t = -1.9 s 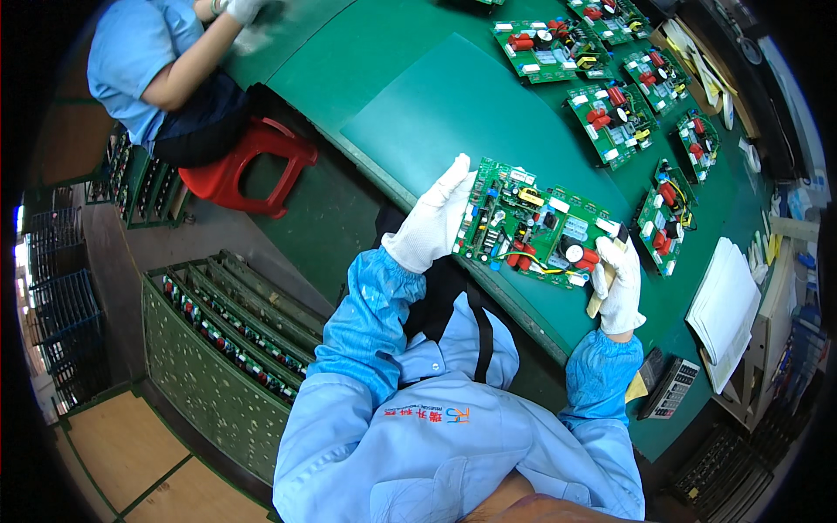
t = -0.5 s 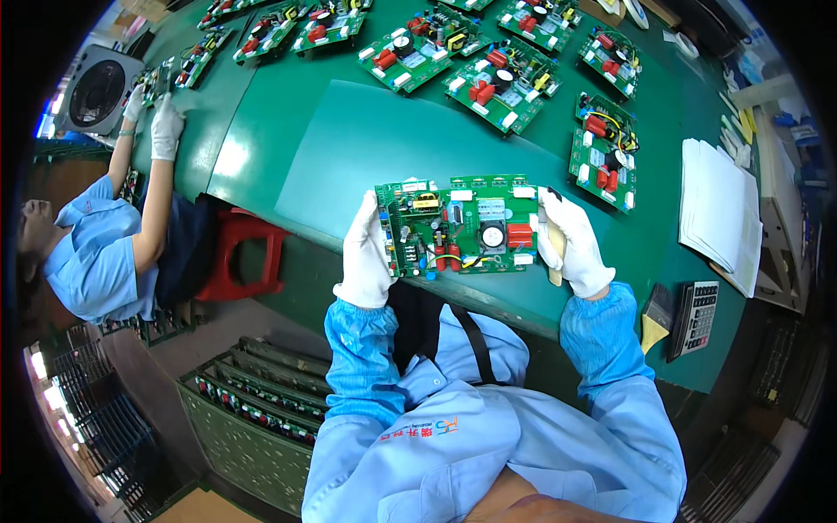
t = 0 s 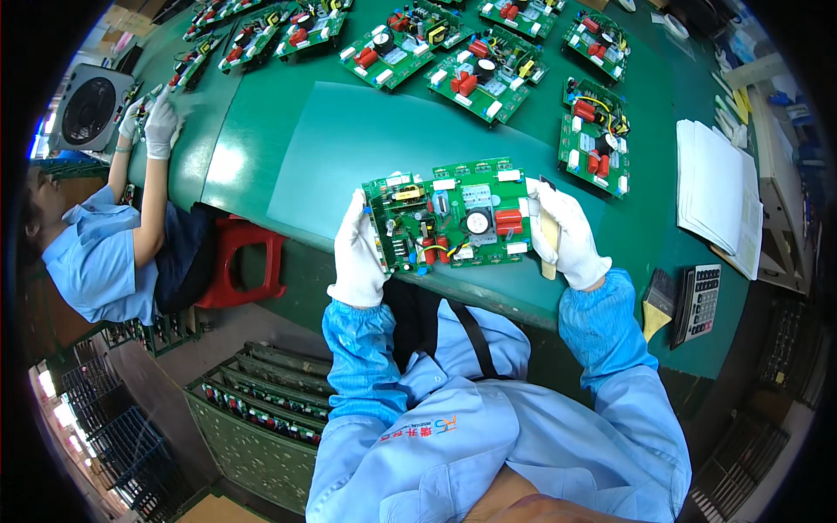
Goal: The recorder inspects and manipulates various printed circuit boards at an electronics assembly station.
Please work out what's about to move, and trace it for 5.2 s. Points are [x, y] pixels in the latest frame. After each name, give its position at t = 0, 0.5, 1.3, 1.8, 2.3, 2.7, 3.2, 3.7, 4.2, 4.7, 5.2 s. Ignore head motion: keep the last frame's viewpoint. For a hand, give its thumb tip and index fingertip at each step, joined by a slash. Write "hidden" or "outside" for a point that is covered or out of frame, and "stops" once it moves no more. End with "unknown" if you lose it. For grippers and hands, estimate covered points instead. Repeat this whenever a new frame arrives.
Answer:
green circuit board with red capacitors: [447, 217] [447, 214] [451, 216] [450, 214] [453, 219] [462, 228] [463, 221] [472, 215] [473, 216] stops
small wooden-handled brush: [549, 234] [548, 232] [548, 231] [548, 229] [550, 227] [554, 225] [559, 230] [562, 230] stops
left hand: [356, 192]/[389, 177] [359, 193]/[391, 176] [363, 194]/[379, 176] [367, 231]/[342, 189] [384, 248]/[406, 214] [401, 258]/[415, 227] [394, 227]/[405, 201] [371, 204]/[408, 187] stops
right hand: [546, 189]/[511, 190] [539, 188]/[511, 187] [522, 183]/[516, 200] [523, 188]/[519, 197] [524, 186]/[520, 188] [529, 185]/[520, 170] [554, 168]/[538, 210] [564, 162]/[539, 190] [565, 170]/[536, 178] [562, 181]/[544, 172] [559, 189]/[551, 163]

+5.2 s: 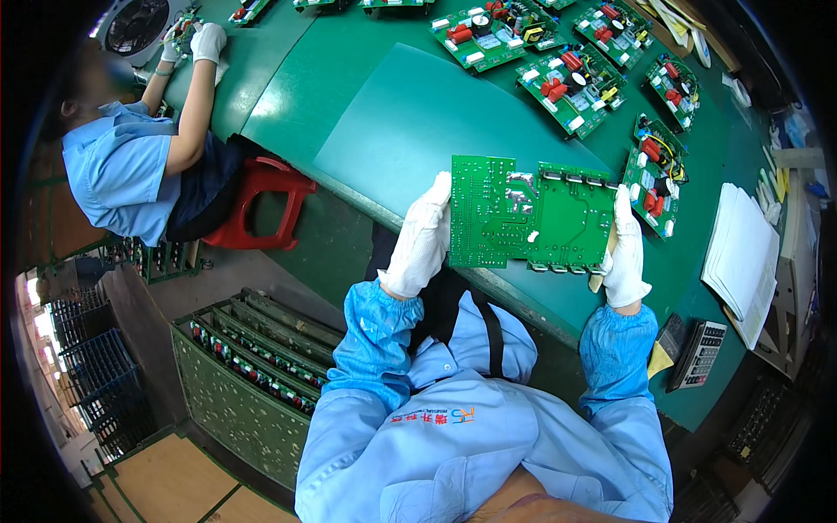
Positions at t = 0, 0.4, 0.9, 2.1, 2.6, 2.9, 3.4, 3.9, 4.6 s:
green circuit board with red capacitors: [531, 214] [532, 214] [531, 214] [530, 212] [530, 213] [530, 214] [531, 213] [531, 213] [520, 180]
left hand: [439, 176]/[475, 174] [439, 176]/[475, 174] [438, 177]/[472, 180] [440, 173]/[474, 176] [439, 175]/[473, 177] [437, 174]/[473, 175] [435, 172]/[473, 177] [436, 175]/[472, 171] [432, 153]/[448, 129]
right hand: [607, 215]/[604, 188] [619, 199]/[597, 193] [617, 202]/[598, 192] [627, 190]/[596, 204] [623, 197]/[596, 196] [622, 200]/[597, 194] [619, 205]/[601, 190] [622, 196]/[591, 198] [652, 197]/[612, 177]

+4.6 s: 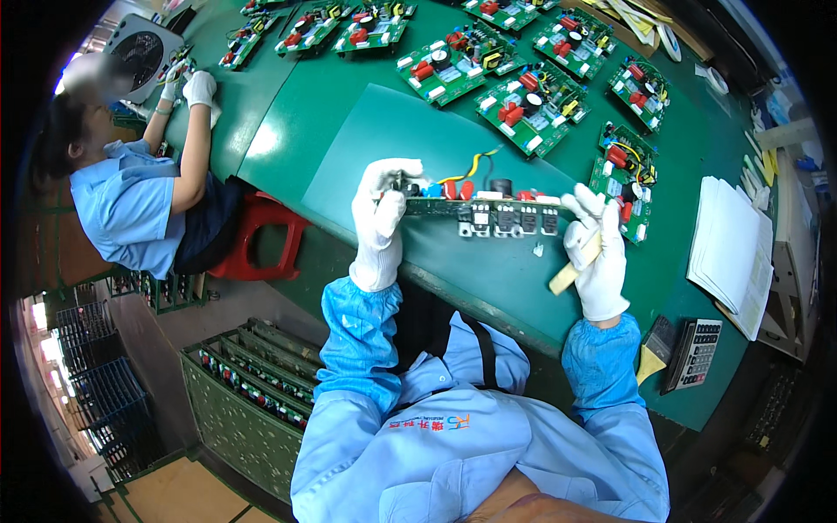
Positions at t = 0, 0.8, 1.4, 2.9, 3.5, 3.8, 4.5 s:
green circuit board with red capacitors: [481, 205] [467, 193] [443, 196] [504, 240] [505, 243] [504, 244] [501, 236]
small wooden-handled brush: [579, 263] [524, 290] [509, 311] [516, 289] [517, 293] [514, 295] [499, 288]
left hand: [396, 191]/[411, 166] [378, 182]/[407, 175] [373, 159]/[393, 162] [431, 196]/[450, 206] [422, 199]/[446, 212] [423, 202]/[447, 212] [421, 191]/[446, 204]
right hand: [618, 205]/[577, 190] [522, 279]/[519, 252] [511, 300]/[517, 278] [510, 296]/[523, 277] [512, 293]/[520, 279] [507, 292]/[515, 280] [497, 301]/[503, 284]

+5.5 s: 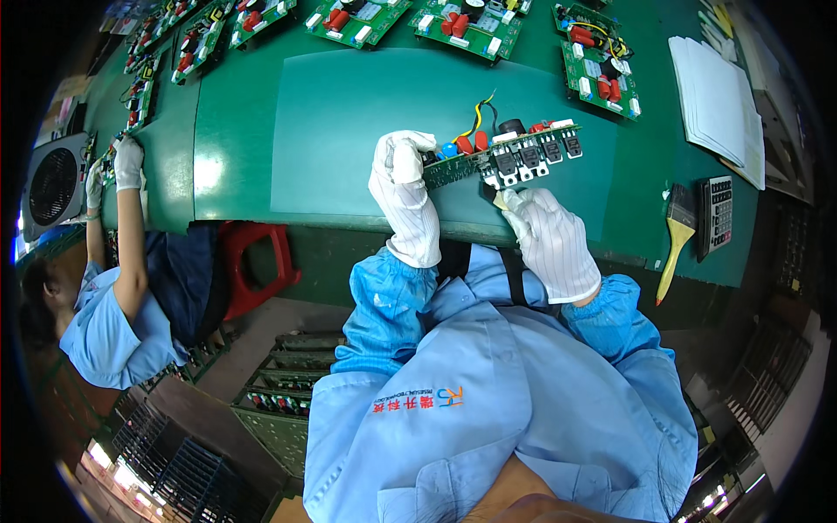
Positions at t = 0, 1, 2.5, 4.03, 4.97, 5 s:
right hand: [512, 215]/[517, 204] [508, 211]/[516, 198] [518, 205]/[517, 187] [524, 207]/[518, 194] [496, 225]/[496, 191] [495, 222]/[497, 188]

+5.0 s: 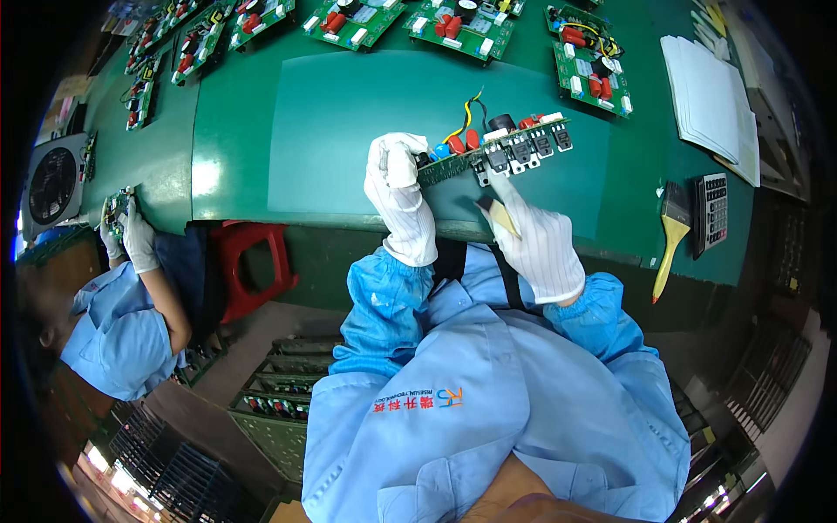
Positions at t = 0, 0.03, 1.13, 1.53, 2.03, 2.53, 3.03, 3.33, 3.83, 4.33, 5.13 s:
small wooden-handled brush: [501, 216] [496, 211] [501, 205] [521, 197] [516, 199] [510, 200] [507, 198] [528, 190] [514, 192] [552, 172] [551, 173]
right hand: [491, 224]/[491, 191] [490, 221]/[492, 187] [501, 224]/[510, 188] [526, 211]/[529, 188] [525, 213]/[526, 189] [522, 214]/[522, 190] [517, 211]/[517, 190] [533, 201]/[536, 184] [530, 209]/[518, 190] [556, 191]/[555, 171] [557, 187]/[555, 174]

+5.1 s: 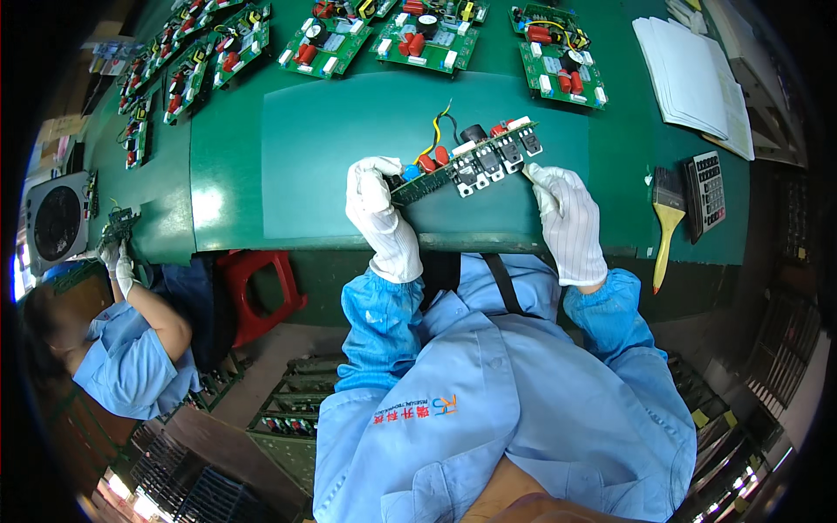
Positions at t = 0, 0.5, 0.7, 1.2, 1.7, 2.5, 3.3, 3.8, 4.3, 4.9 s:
green circuit board with red capacitors: [463, 162] [465, 159] [469, 165] [305, 152] [304, 156] [330, 158] [441, 165] [461, 148] [484, 183] [500, 154]
small wooden-handled brush: [531, 174] [545, 168] [553, 182] [412, 245] [581, 185] [609, 178] [556, 196] [516, 154] [560, 264] [477, 238]
left hand: [368, 173]/[391, 173] [366, 171]/[389, 169] [375, 177]/[395, 174] [262, 191]/[285, 151] [263, 193]/[277, 156] [267, 191]/[282, 157] [304, 199]/[352, 180] [373, 180]/[374, 140] [403, 179]/[447, 172] [426, 160]/[455, 146]
right hand: [539, 186]/[536, 174] [551, 178]/[549, 163] [546, 186]/[554, 158] [424, 244]/[402, 204] [583, 188]/[597, 160] [609, 184]/[623, 162] [551, 186]/[516, 165] [535, 148]/[503, 88] [543, 228]/[539, 199] [481, 226]/[473, 188]

